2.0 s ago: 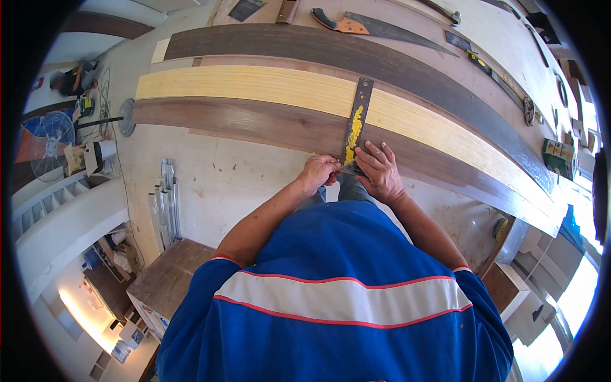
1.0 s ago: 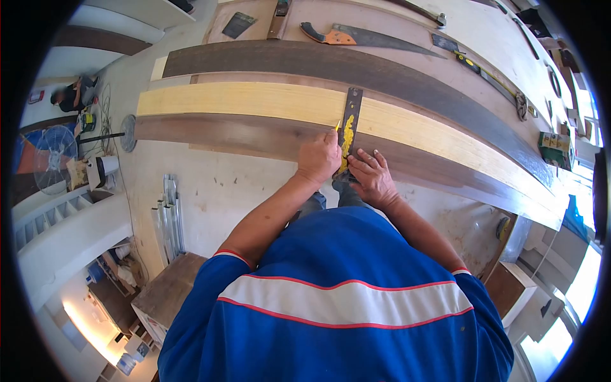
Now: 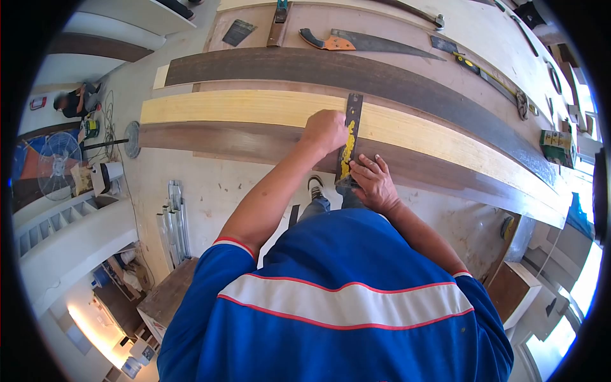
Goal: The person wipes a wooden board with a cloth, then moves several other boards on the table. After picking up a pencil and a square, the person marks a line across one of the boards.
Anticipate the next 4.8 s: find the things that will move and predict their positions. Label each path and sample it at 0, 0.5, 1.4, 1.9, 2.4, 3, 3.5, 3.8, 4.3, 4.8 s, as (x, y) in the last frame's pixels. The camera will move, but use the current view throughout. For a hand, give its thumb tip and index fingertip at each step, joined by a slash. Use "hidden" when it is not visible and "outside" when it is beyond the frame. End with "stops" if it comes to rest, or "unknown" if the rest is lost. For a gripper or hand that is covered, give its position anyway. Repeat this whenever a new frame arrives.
metal try square with yellow paint: (349, 139) (349, 140) (349, 143) (349, 143) (349, 140) (412, 118) (474, 67) (468, 71) stops
yellow pencil: (341, 106) (338, 105) (350, 105) hidden hidden (291, 202) (268, 153) (243, 122) (242, 36) (244, 35)
dark wood-grain laminate strip: (363, 74) (363, 74) (363, 74) (363, 74) (363, 74) (363, 74) (363, 74) (363, 74) (304, 62) (325, 69)
left hand: (341, 129)/(337, 129) (337, 120)/(333, 118) (347, 120)/(343, 117) (344, 118)/(341, 114) (333, 157)/(332, 157) (284, 208)/(288, 202) (270, 169)/(272, 162) (250, 134)/(247, 128) (238, 76)/(242, 41) (234, 77)/(244, 41)
right hand: (357, 192)/(353, 172) (357, 192)/(352, 173) (357, 192)/(352, 173) (357, 192)/(352, 172) (357, 192)/(352, 173) (400, 169)/(404, 147) (475, 74)/(481, 74) (440, 78)/(447, 62) (375, 96)/(371, 55) (378, 88)/(368, 53)

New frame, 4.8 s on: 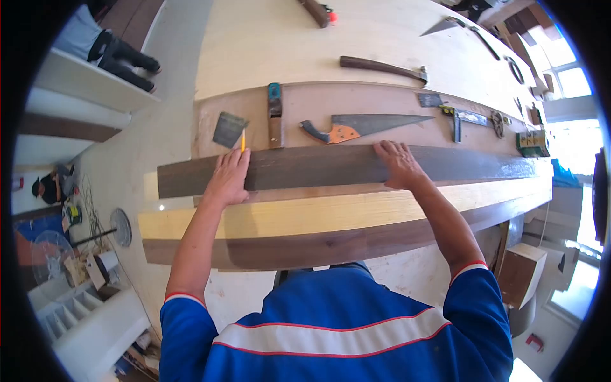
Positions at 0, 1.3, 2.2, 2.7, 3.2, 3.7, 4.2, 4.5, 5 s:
yellow pencil: (243, 141) (248, 24) hidden hidden hidden hidden hidden hidden hidden
dark wood-grain laminate strip: (334, 164) (357, 77) (293, 86) stops
pale wooden board: (151, 185) (151, 185) (268, 166) (252, 182) (245, 184) (245, 184) (244, 184) (245, 183) (240, 184)
left hand: (246, 193)/(247, 150) (227, 73)/(245, 34) (146, 183)/(144, 183) (144, 191)/(144, 192) (140, 191)/(140, 192) (137, 191)/(139, 191) (136, 191)/(138, 191) (136, 191)/(138, 192) (127, 204)/(130, 208)
right hand: (390, 178)/(377, 144) (477, 142)/(457, 139) (417, 171)/(425, 145) (410, 179)/(416, 153) (406, 175)/(410, 153) (405, 173)/(409, 154) (405, 172)/(408, 154) (403, 172)/(407, 154) (402, 163)/(409, 152)

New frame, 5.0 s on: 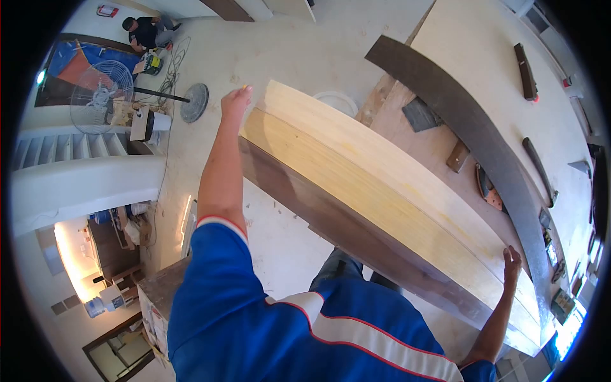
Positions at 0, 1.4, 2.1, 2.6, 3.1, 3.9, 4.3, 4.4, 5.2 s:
yellow pencil: hidden hidden hidden hidden hidden (246, 107) (273, 132) (282, 141) (391, 250)
pale wooden board: (401, 170) (311, 119) (293, 113) (291, 113) (292, 114) (347, 141) (441, 201) stops
left hand: (250, 90)/(250, 96) (240, 99)/(246, 105) (271, 82)/(280, 94) (269, 81)/(278, 98) (267, 77)/(282, 92) (239, 92)/(247, 94) (205, 175)/(208, 178) (215, 197)/(218, 198) (387, 266)/(388, 259)
right hand: (503, 252)/(511, 247) (312, 108)/(330, 111) (308, 108)/(325, 111) (306, 109)/(323, 110) (306, 108)/(324, 109) (301, 104)/(324, 97) (445, 204)/(458, 198) (484, 239)/(491, 238) (486, 292)/(495, 285)

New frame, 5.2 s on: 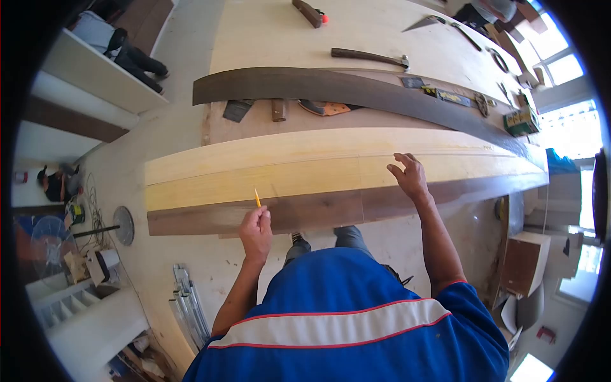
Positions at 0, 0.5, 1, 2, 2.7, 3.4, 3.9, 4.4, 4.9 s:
metal try square with yellow paint: (453, 97) (453, 97) (453, 97) (445, 95) (484, 60) (366, 153) stops
yellow pencil: (258, 200) (300, 197) (287, 190) (291, 200) (297, 202) (295, 208) (300, 205) (304, 203) (307, 201)
left hand: (266, 213)/(264, 208) (310, 210)/(307, 206) (297, 203)/(295, 199) (301, 211)/(298, 207) (308, 214)/(304, 210) (307, 219)/(303, 216) (311, 216)/(308, 212) (315, 215)/(311, 210) (317, 213)/(314, 207)
right hand: (388, 167)/(395, 156) (389, 123)/(391, 114) (420, 99)/(424, 92) (435, 93)/(449, 93) (492, 77)/(485, 70) (370, 114)/(368, 113) (364, 117)/(365, 116) stops

